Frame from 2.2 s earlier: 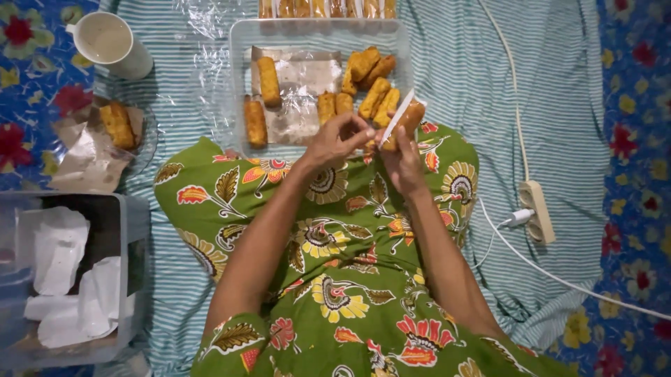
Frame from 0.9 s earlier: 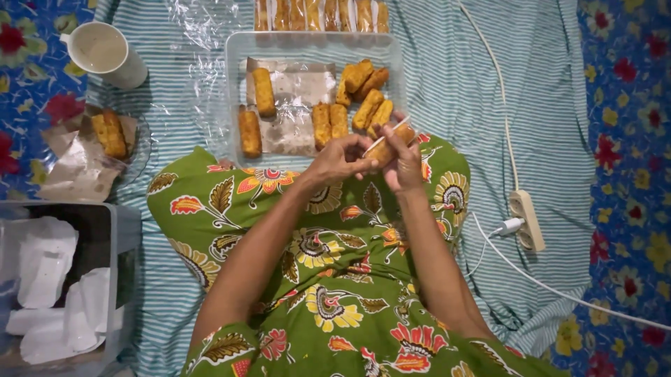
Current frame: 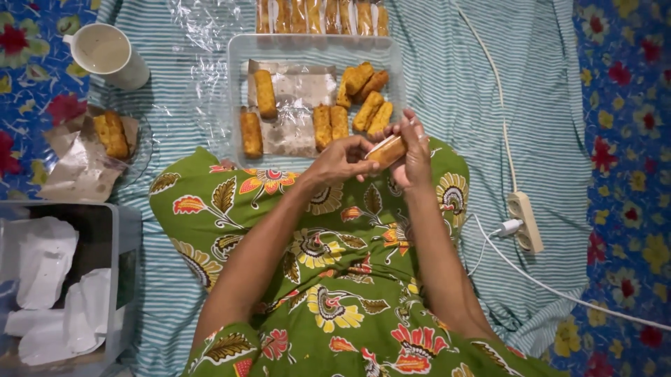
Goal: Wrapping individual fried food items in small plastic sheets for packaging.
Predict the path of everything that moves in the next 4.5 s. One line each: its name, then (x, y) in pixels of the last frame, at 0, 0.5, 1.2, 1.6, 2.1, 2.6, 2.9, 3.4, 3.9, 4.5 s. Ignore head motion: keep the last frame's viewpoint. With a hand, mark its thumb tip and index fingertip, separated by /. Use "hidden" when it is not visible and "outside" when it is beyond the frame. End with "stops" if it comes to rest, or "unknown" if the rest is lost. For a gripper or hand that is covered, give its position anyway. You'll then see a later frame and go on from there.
plastic-wrapped fried roll with white liner: (387, 152) (385, 136) (378, 122) (368, 109) (366, 64) outside (380, 4) (375, 15) stops
left hand: (377, 167)/(375, 150) (371, 157)/(369, 141) (367, 147)/(363, 133) (359, 133)/(353, 118) (344, 105)/(325, 78) (349, 109)/(343, 95) (350, 110)/(345, 96) (350, 116)/(349, 105) (353, 115)/(352, 105) (348, 105)/(345, 123)
right hand: (404, 120)/(407, 111) (414, 127)/(418, 109) (391, 137)/(389, 122) (367, 132)/(378, 111) (364, 81)/(376, 61) (399, 3)/outside (381, 17)/(383, 5) (378, 23)/(381, 14) (381, 20)/(382, 10) (403, 17)/(396, 26)

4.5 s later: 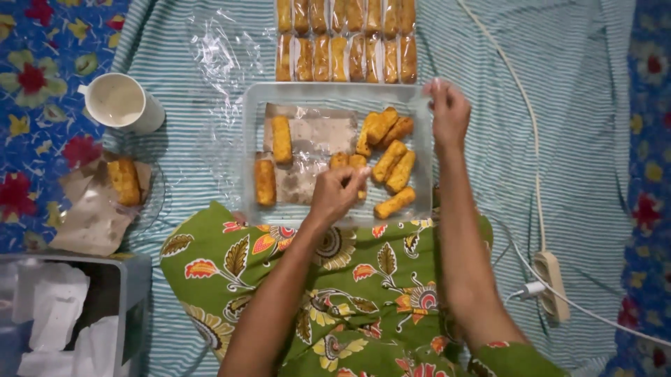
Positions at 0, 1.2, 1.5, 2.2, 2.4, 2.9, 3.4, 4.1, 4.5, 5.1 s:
left hand: (369, 173)/(364, 191) (262, 181)/(303, 147) (289, 173)/(312, 154) (275, 175)/(301, 146) (301, 173)/(335, 152) (297, 178)/(331, 152) (315, 170)/(359, 159) (279, 169)/(324, 143) (363, 209)/(376, 175) (354, 176)/(351, 160)
right hand: (437, 80)/(428, 87) (312, 200)/(319, 176) (312, 161)/(316, 135) (305, 194)/(305, 170) (316, 159)/(316, 134) (285, 224)/(299, 175) (338, 162)/(333, 136) (291, 202)/(294, 160) (374, 165)/(381, 135) (383, 206)/(401, 180)

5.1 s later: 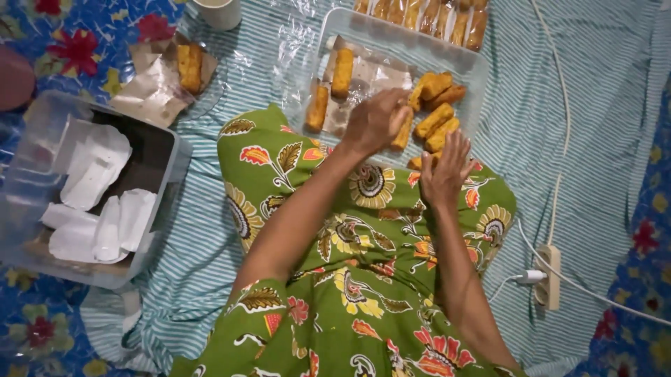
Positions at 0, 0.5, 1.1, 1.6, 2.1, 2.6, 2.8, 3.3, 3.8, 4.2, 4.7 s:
small clear plastic wrapper: hidden hidden hidden hidden (304, 5) outside (314, 0) (369, 83) (414, 104) (435, 131) (450, 155)
left hand: (411, 111)/(413, 95) (313, 31)/(312, 26) (296, 80)/(293, 90) (286, 77)/(282, 63) (288, 34)/(295, 15) (308, 40)/(308, 31) (310, 43)/(313, 34) (272, 47)/(278, 34) (360, 63)/(360, 51) (398, 136)/(400, 117) (416, 171)/(414, 163)
right hand: (423, 155)/(448, 132) (428, 154)/(446, 135) (423, 154)/(436, 140) (424, 156)/(434, 143) (427, 154)/(438, 138) (355, 88)/(355, 60) (341, 75)/(344, 47) (393, 98)/(393, 78) (454, 122)/(451, 103) (461, 136)/(482, 126) (473, 149)/(492, 145)

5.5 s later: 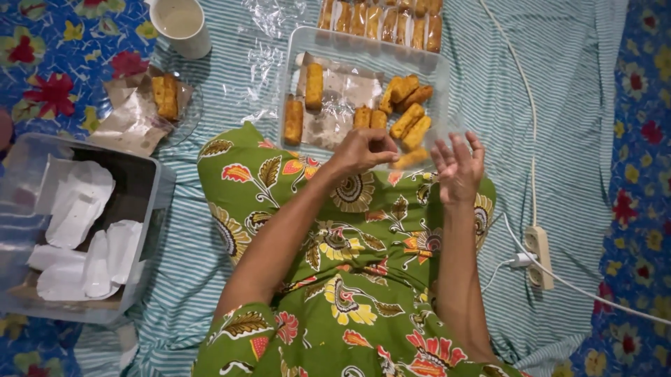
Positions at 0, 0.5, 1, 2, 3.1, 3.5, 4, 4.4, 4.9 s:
small clear plastic wrapper: (425, 147) (430, 140) (428, 104) (440, 111) (438, 119) (437, 122) (436, 125) (440, 135) (439, 143)
left hand: (396, 162)/(395, 152) (397, 156)/(392, 150) (391, 127)/(387, 125) (385, 133)/(382, 135) (389, 138)/(385, 133) (392, 149)/(389, 133) (389, 143)/(387, 129) (389, 155)/(390, 143) (391, 154)/(390, 144)
right hand: (456, 140)/(469, 134) (462, 142)/(475, 137) (399, 152)/(403, 143) (411, 146)/(419, 136) (406, 154)/(419, 135) (404, 157)/(416, 136) (402, 159)/(413, 138) (434, 150)/(417, 136) (439, 150)/(432, 140)

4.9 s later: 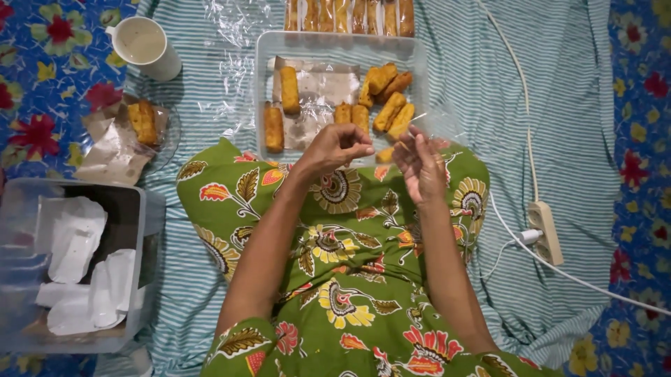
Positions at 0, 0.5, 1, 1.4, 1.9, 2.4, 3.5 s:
small clear plastic wrapper: (419, 134) (425, 135) (421, 130) (410, 137) (410, 173) (427, 192) (414, 188)
left hand: (370, 152)/(368, 142) (369, 153)/(364, 151) (368, 143)/(365, 139) (364, 138)/(357, 140) (359, 132)/(355, 126) (351, 122)/(347, 123) (100, 215)/(68, 217)
right hand: (421, 140)/(414, 131) (426, 138)/(419, 127) (395, 147)/(404, 123) (372, 169)/(391, 135) (404, 224)/(403, 186) (433, 231)/(436, 212) (388, 215)/(389, 187)

